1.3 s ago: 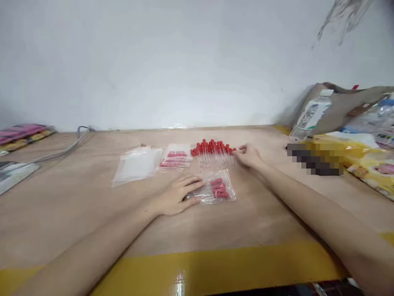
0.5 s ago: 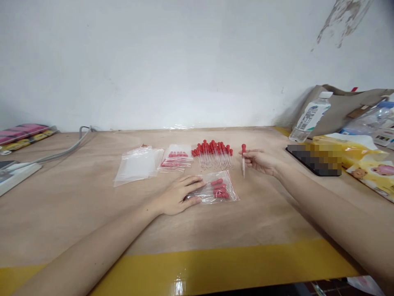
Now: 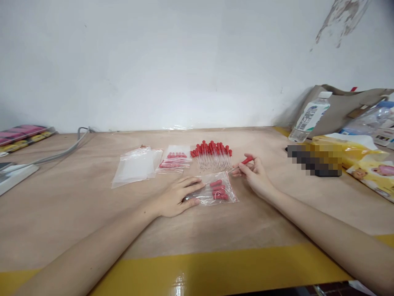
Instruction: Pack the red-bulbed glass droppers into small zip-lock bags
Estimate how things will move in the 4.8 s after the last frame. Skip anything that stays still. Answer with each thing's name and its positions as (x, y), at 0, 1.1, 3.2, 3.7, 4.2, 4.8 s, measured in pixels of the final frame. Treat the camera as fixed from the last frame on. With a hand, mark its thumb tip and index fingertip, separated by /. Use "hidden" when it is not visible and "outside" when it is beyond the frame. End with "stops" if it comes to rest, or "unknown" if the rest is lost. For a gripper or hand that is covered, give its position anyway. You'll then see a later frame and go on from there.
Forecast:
clear zip-lock bag: (212, 190) (212, 189) hidden (160, 160) stops
clear zip-lock bag: hidden hidden (129, 162) (134, 153) (207, 196) (208, 196)
red-bulbed glass dropper: (241, 165) (220, 182) hidden hidden hidden hidden
red-bulbed glass dropper: hidden hidden hidden hidden (231, 157) (239, 152)
left hand: (199, 201)/(207, 185) (199, 201)/(207, 182) (138, 162)/(129, 165) (142, 154)/(144, 149) (199, 212)/(208, 197) (202, 212)/(209, 197)
right hand: (239, 163)/(246, 156) (227, 181)/(231, 179) unknown

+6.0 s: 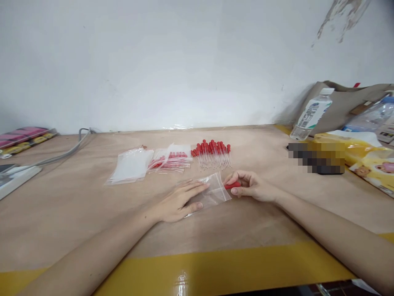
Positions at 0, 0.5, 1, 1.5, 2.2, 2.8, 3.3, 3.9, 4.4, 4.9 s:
red-bulbed glass dropper: (223, 188) (216, 193) (213, 196) (209, 200) stops
red-bulbed glass dropper: hidden hidden hidden hidden (231, 154) (245, 161) (234, 174) (226, 189) (216, 191) (209, 195)
left hand: (202, 205)/(211, 185) (205, 212)/(209, 193) (198, 207)/(210, 193) (198, 207)/(207, 193) (199, 206)/(208, 197) (200, 207)/(209, 195) (200, 206)/(208, 189) stops
right hand: (232, 192)/(232, 186) (225, 192)/(223, 192) (226, 197)/(227, 191) (227, 190)/(230, 183) (226, 152)/(230, 149) (245, 158)/(248, 150) (240, 170)/(243, 165) (237, 189)/(234, 188) (231, 189)/(228, 190) (231, 188)/(223, 187)

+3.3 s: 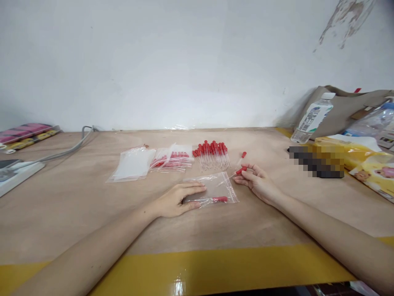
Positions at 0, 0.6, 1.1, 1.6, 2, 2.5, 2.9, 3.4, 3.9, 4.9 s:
red-bulbed glass dropper: (234, 175) (227, 190) (216, 191) (210, 195) (209, 196) (209, 196) (209, 196) hidden hidden hidden
red-bulbed glass dropper: (240, 160) (240, 160) (240, 160) (240, 160) (267, 186) (251, 181) (236, 185) (214, 189) (209, 191) (209, 191)
right hand: (240, 171)/(243, 166) (237, 190)/(234, 188) (231, 190)/(228, 190) (231, 188)/(224, 187) (278, 197)/(279, 191) (256, 185)/(258, 187) (240, 187)/(236, 188) (226, 188)/(221, 187) (227, 179)/(226, 181) (228, 152)/(230, 149)

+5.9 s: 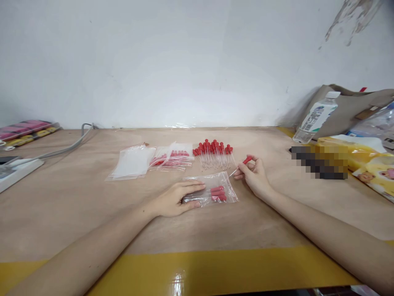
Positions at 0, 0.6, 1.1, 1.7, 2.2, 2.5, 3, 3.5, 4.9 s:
red-bulbed glass dropper: (242, 165) (229, 177) (219, 184) (211, 184) (209, 185) (209, 185) (211, 188) (210, 189) hidden
red-bulbed glass dropper: hidden hidden hidden hidden hidden (231, 151) (242, 168) (234, 172) (215, 183)
right hand: (238, 163)/(247, 158) (237, 169)/(238, 169) (231, 184)/(224, 182) (226, 181)/(221, 183) (233, 158)/(237, 155) (230, 154)/(233, 146) (236, 169)/(249, 155) (236, 169)/(242, 163) (224, 186)/(223, 183)

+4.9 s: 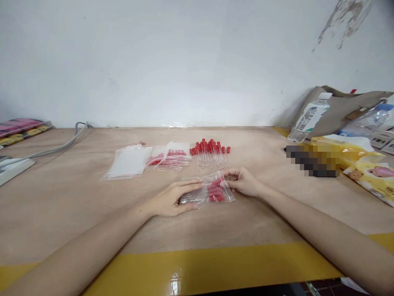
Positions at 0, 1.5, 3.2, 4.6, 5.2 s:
clear zip-lock bag: (208, 189) (207, 149) (156, 156) stops
clear zip-lock bag: hidden (126, 161) (191, 169) hidden (209, 185)
red-bulbed glass dropper: (228, 155) hidden (230, 154) (223, 182) (219, 186)
left hand: (197, 207)/(207, 185) (163, 163)/(159, 150) (182, 182)/(190, 172) unknown
right hand: (221, 185)/(220, 182) (219, 146)/(218, 144) (228, 153)/(230, 150) (237, 181)/(235, 177) (233, 190)/(234, 185)

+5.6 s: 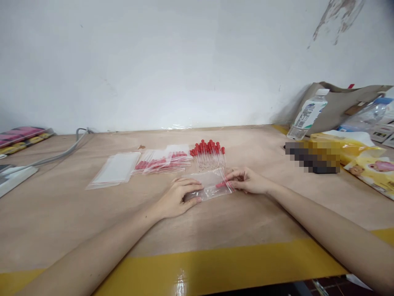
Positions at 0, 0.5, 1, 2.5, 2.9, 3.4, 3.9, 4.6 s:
red-bulbed glass dropper: hidden hidden (224, 155) (242, 169) (227, 182) (211, 186) stops
right hand: (227, 185)/(223, 184) (225, 183)/(225, 179) (226, 155)/(230, 153) (239, 170)/(243, 159) (238, 184)/(230, 179) (224, 185)/(225, 184) (225, 157)/(228, 157) (226, 145)/(226, 148)

